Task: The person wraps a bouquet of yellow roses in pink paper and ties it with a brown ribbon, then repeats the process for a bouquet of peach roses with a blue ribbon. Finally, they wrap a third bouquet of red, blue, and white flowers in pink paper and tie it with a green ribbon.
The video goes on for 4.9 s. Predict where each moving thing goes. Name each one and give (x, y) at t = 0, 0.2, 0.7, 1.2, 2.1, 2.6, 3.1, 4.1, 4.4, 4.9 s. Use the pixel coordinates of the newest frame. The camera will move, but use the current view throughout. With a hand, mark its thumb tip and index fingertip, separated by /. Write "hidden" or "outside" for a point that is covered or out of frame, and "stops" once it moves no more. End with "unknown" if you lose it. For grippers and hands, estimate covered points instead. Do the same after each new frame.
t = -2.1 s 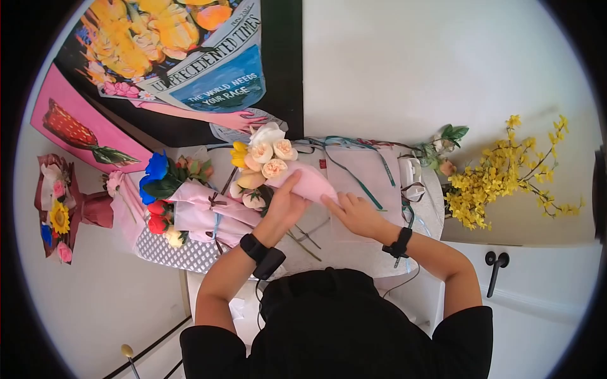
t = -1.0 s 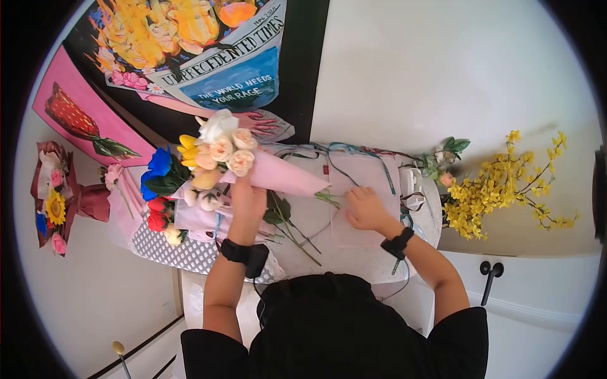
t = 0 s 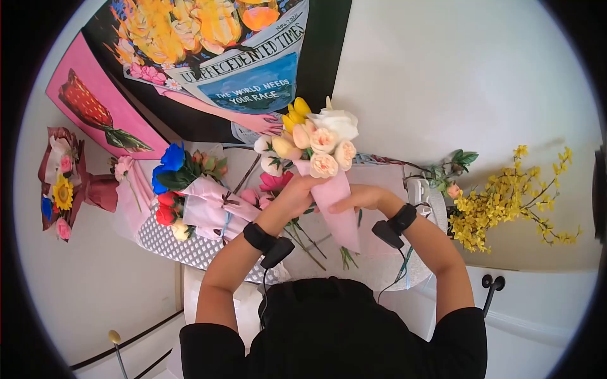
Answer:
peach, white and yellow bouquet in pink paper: (324, 178) (328, 184) (334, 187) (334, 191) (331, 194) (331, 194) (329, 194) stops
dark green ribbon: (372, 208) (368, 210) (368, 213) (349, 197) (344, 200) (344, 201) (336, 209) (338, 205) (343, 208) (344, 210)
left hand: (326, 174)/(333, 160) (334, 188)/(341, 181) (329, 214)/(323, 210) (338, 204)/(337, 201) (324, 189)/(325, 193) (328, 197)/(322, 197) (325, 208)/(325, 210) (322, 204)/(324, 196) (319, 204)/(321, 202) (323, 203)/(321, 193)
right hand: (331, 215)/(319, 209) (333, 217)/(320, 209) (336, 207)/(334, 207) (348, 207)/(355, 204) (343, 210)/(342, 220) (344, 212)/(341, 222) (343, 213)/(340, 222) (332, 216)/(328, 223) (336, 215)/(332, 223) (337, 213)/(333, 220)

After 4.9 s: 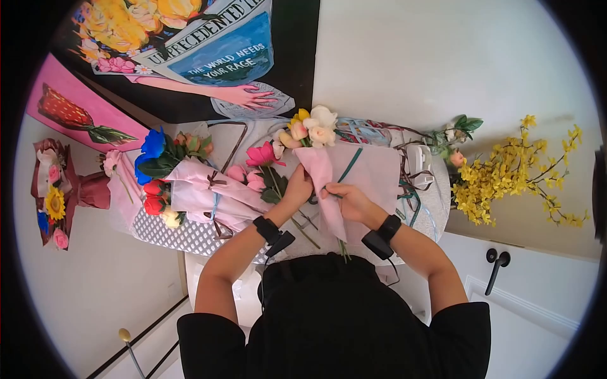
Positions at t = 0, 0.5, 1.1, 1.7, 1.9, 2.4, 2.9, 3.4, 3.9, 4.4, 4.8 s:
peach, white and yellow bouquet in pink paper: (317, 165) (318, 166) (300, 173) (312, 161) stops
dark green ribbon: (337, 184) (332, 188) (324, 193) (331, 182) (331, 184) (338, 184) (329, 179) (319, 180) (326, 165) (329, 170) (328, 170)
left hand: (316, 174)/(314, 164) (310, 174)/(323, 178) (297, 164)/(301, 158) (302, 160)/(293, 168) (305, 189)/(299, 189) (332, 186)/(331, 182) (324, 183)/(322, 188) (320, 161)/(329, 168) (313, 153)/(319, 141) (319, 173)/(325, 164) (323, 182)/(322, 170)
right hand: (331, 185)/(327, 193) (325, 196)/(321, 206) (312, 201)/(307, 210) (328, 190)/(326, 199) (331, 192)/(331, 200) (329, 198)/(325, 192) (334, 175)/(328, 178) (325, 183)/(321, 179) (327, 179)/(324, 183) (329, 175)/(326, 181) (329, 171)/(324, 176)

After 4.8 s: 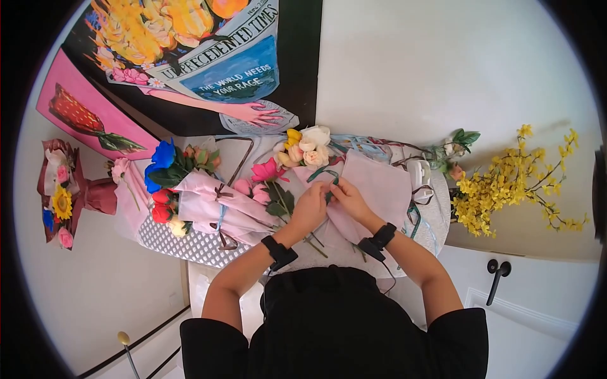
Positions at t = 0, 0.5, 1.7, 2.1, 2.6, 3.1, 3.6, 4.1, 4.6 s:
left hand: (325, 196)/(325, 185) (326, 208)/(330, 196) (318, 206)/(323, 195) (323, 212)/(326, 194) (325, 209)/(326, 200) (325, 195)/(321, 198) (324, 197)/(321, 200) (325, 198)/(321, 204) (328, 197)/(322, 197)
right hand: (331, 186)/(327, 191) (330, 184)/(332, 192) (329, 185)/(330, 189) (330, 185)/(328, 189) (326, 188)/(329, 185) (331, 207)/(331, 202) (330, 209)/(330, 199) (328, 204)/(329, 202) (332, 211)/(332, 195)

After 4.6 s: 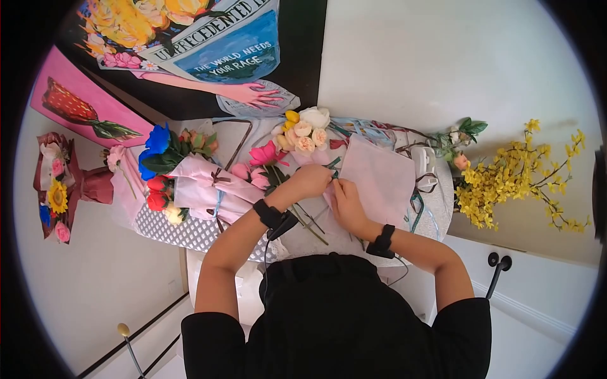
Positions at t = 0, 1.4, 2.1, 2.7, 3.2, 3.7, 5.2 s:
dark green ribbon: (335, 171) (335, 172) (331, 174) (328, 179) (327, 187) (330, 186) (319, 175)
left hand: (329, 182)/(324, 182) (327, 186)/(331, 180) (329, 186)/(326, 185) (321, 189)/(316, 184) (317, 190)/(312, 187) stops
right hand: (334, 196)/(334, 180) (336, 197)/(335, 185) (334, 192)/(333, 184) (337, 191)/(341, 190) (338, 194)/(344, 194) (369, 177)/(380, 177) (321, 188)/(323, 187)

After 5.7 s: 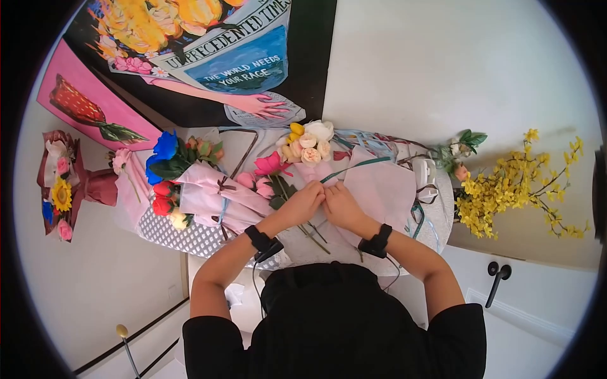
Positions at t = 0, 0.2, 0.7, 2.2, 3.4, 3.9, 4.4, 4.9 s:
dark green ribbon: (323, 184) (323, 186) (324, 189) (321, 200) (323, 197) (324, 198) (327, 202) (327, 202)
left hand: (323, 197)/(321, 193) (321, 197)/(317, 194) (325, 210)/(324, 207) (320, 190)/(321, 188) (314, 183)/(315, 178) (314, 180)/(316, 182) (310, 181)/(311, 179) (301, 181)/(305, 177)
right hand: (324, 202)/(325, 197) (325, 203)/(326, 197) (327, 201)/(330, 200) (329, 197)/(326, 193) (333, 203)/(329, 196) (336, 208)/(334, 203) (341, 214)/(339, 209) (345, 218)/(340, 211)

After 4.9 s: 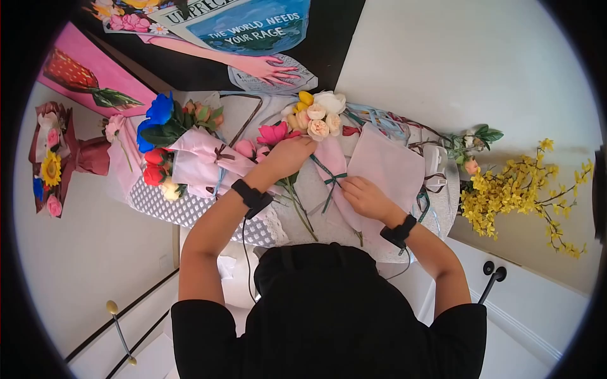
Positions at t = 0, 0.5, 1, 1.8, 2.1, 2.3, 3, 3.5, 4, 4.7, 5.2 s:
peach, white and yellow bouquet in pink paper: (326, 153) (326, 153) (326, 151) (328, 147) (330, 145) (296, 130) (194, 125) (213, 124) (212, 127) (214, 125) (210, 134)
dark green ribbon: (333, 179) (333, 179) (333, 177) (338, 182) (341, 180) (313, 168) (219, 148) (235, 152) (225, 156) (228, 156) (227, 162)
left hand: (306, 154)/(311, 150) (307, 152)/(313, 145) (329, 193)/(322, 193) (321, 163)/(319, 157) (317, 137)/(314, 123) (279, 119)/(267, 104) (170, 117)/(169, 115) (182, 143)/(177, 138) (184, 123)/(182, 117) (166, 115)/(164, 118) (151, 119)/(143, 108)
right hand: (350, 199)/(346, 191) (351, 201)/(349, 194) (344, 172)/(345, 174) (339, 179)/(339, 163) (347, 177)/(343, 159) (329, 192)/(325, 186) (237, 168)/(239, 173) (250, 173)/(249, 169) (238, 180)/(237, 179) (242, 181)/(241, 179) (241, 182)/(241, 174)

